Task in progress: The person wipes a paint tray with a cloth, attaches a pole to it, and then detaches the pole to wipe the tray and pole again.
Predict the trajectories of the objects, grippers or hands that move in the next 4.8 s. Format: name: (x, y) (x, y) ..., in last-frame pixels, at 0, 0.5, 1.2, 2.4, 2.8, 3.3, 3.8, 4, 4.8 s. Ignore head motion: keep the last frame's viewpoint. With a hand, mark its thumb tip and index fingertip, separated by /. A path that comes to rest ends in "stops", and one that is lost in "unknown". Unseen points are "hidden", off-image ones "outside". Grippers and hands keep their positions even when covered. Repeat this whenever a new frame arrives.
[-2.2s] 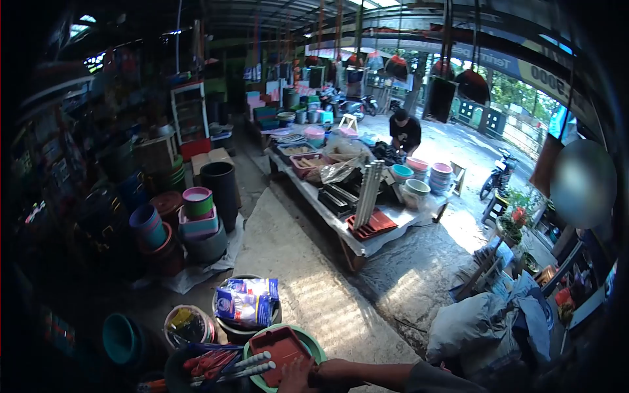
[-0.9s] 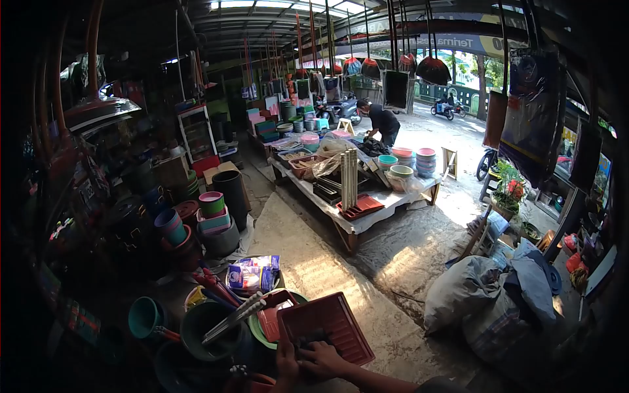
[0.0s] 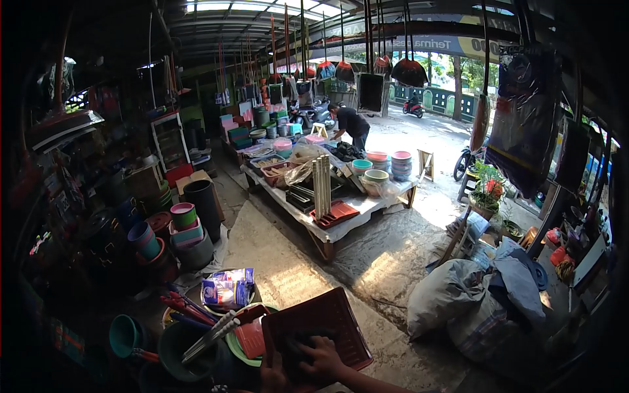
red plastic tray: (314, 336) (309, 331) (308, 344) (276, 338) (261, 347) (282, 352) (287, 355) (279, 355) (267, 340)
dark gray and blue cloth: (303, 344) (318, 312) (305, 312) (281, 379) (321, 364) (289, 358) (314, 327) (314, 332) (293, 340)
left hand: (278, 355)/(278, 344) (282, 359)/(282, 352) (282, 366)/(278, 358) (254, 358)/(252, 351) (245, 363)/(241, 358) (290, 369)/(270, 345) (288, 374)/(280, 353) (294, 374)/(299, 364) (244, 361)/(252, 350)
right hand: (302, 363)/(300, 345) (305, 338)/(306, 318) (310, 324)/(309, 310) (294, 380)/(284, 365) (332, 371)/(318, 362) (306, 364)/(287, 353) (315, 334)/(308, 333) (317, 333)/(306, 334) (295, 359)/(291, 340)

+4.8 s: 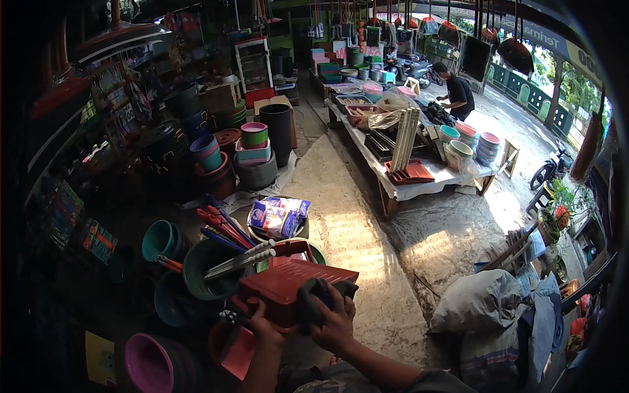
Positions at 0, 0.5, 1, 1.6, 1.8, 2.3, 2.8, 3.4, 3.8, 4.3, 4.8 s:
red plastic tray: (293, 285) (303, 279) (299, 294) (298, 308) (308, 302) (319, 305) (315, 307) (318, 310) (314, 318) (316, 325) (317, 324)
dark gray and blue cloth: (319, 297) (337, 298) (424, 265) (343, 292) (305, 315) (328, 303) (335, 292) (320, 286) (365, 278) (341, 296) (372, 304)
left hand: (259, 300)/(273, 290) (249, 318)/(273, 295) (251, 321)/(269, 308) (263, 331)/(274, 319) (264, 332)/(278, 319) (281, 337)/(288, 323) (280, 332)/(287, 323) (287, 335)/(292, 325) (292, 341)/(295, 332) (301, 343)/(303, 332) (293, 345)/(295, 334)
right hand: (312, 317)/(318, 296) (318, 322)/(321, 302) (422, 261)/(420, 263) (333, 305)/(337, 291) (304, 338)/(305, 317) (320, 333)/(319, 323) (319, 321)/(323, 310) (310, 327)/(312, 317) (375, 270)/(376, 264) (341, 298)/(345, 291) (376, 281)/(379, 275)

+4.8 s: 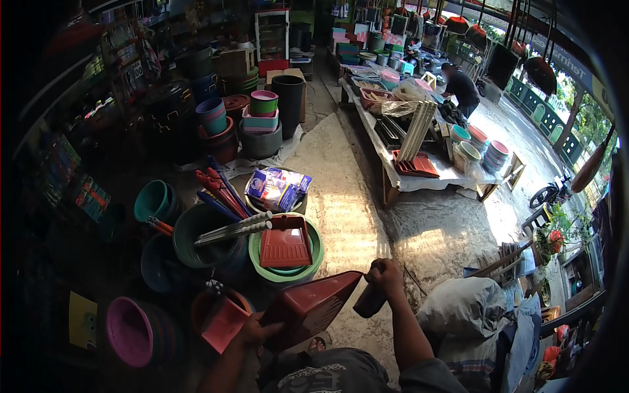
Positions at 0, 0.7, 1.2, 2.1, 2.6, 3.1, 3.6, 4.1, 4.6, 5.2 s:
red plastic tray: (310, 308) (307, 307) (301, 313) (265, 309) (260, 289) (265, 277) (272, 271) (245, 262) (196, 284) (185, 265)
dark gray and blue cloth: (371, 295) (342, 277) (318, 283) (308, 292) (294, 262) (286, 256) stops
gray pole with ribbed grip: (233, 234) (233, 234) (233, 234) (233, 234) (233, 234) (233, 234) (233, 234) (233, 234) (227, 232) (234, 249)
left hand: (282, 327)/(285, 315) (300, 313)/(303, 310) (281, 302)/(301, 306) (274, 337)/(265, 327) (262, 317)/(262, 308) (267, 295)/(266, 284) (257, 276)/(242, 290) (229, 283)/(221, 283) (179, 298)/(175, 293) (160, 263)/(165, 259)
right hand: (374, 270)/(378, 265) (322, 295)/(321, 281) (304, 320)/(296, 297) (313, 271)/(315, 270) (298, 242)/(305, 247) (294, 270)/(302, 274) (300, 269)/(293, 267) (280, 239)/(291, 229) (261, 229)/(265, 225) (327, 203)/(330, 200)

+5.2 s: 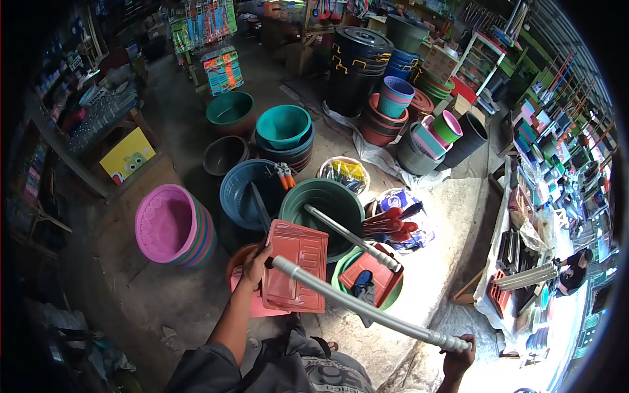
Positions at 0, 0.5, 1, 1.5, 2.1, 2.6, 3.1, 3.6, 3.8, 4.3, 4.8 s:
red plastic tray: (296, 267) (308, 289) (352, 320) (371, 320) (367, 351) (362, 352) (374, 342) (397, 364) (412, 366) (445, 365) (503, 328)
gray pole with ribbed grip: (366, 311) (418, 346) (474, 376) (491, 382) (519, 353) (508, 341) (462, 374) outside outside (526, 367) (558, 312)
left hand: (269, 245)/(275, 237) (320, 285)/(312, 268) (381, 322)/(373, 307) (395, 317)/(403, 309) (397, 329)/(400, 334) (381, 326)/(384, 332) (391, 345)/(383, 353) (432, 365)/(422, 368) (447, 366)/(439, 367) (481, 345)/(474, 348) (553, 293)/(553, 289)
right hand: (462, 345)/(464, 339) (492, 365)/(497, 351) (402, 360)/(409, 352) (410, 354)/(418, 350) (407, 348)/(412, 345) (402, 344)/(402, 342) (403, 361)/(407, 358) (436, 381)/(435, 380) (455, 382)/(454, 381) (497, 364)/(496, 365) (536, 315)/(537, 316)

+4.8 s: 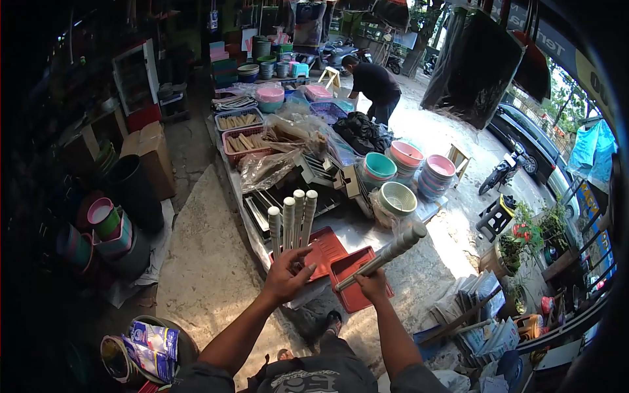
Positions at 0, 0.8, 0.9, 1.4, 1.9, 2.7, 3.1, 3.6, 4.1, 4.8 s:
red plastic tray: (360, 279) (324, 254) (322, 253) (319, 260) (312, 255) stops
gray pole with ribbed grip: (381, 258) (325, 182) (322, 185) (322, 195) (271, 232) hidden hidden hidden hidden hidden
left hand: (313, 270)/(310, 253) (324, 191)/(322, 167) (323, 192)/(320, 166) (322, 199)/(317, 179) (283, 284)/(269, 273) outside outside outside unknown
right hand: (355, 277)/(361, 271) (316, 226)/(317, 219) (314, 231)/(313, 225) (305, 236)/(303, 232) (288, 292)/(283, 287) outside outside outside unknown

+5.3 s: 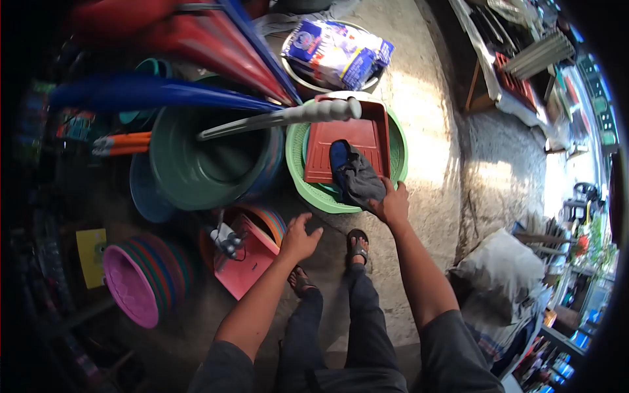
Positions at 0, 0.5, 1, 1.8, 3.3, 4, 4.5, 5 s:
dark gray and blue cloth: (356, 175) (356, 175) (365, 179) (481, 333) (470, 311) outside outside (409, 385)
red plastic tray: (346, 140) (347, 141) (356, 147) (421, 347) (474, 367) (446, 371) (420, 359) (414, 356)
left hand: (320, 231)/(308, 216) (317, 175)/(295, 165) (318, 185)/(309, 178) outside/(306, 338) outside outside outside outside
right hand: (372, 203)/(386, 181) (383, 183)/(384, 177) (396, 191)/(399, 187) (530, 302)/(532, 289) (448, 370)/(481, 349) outside outside outside

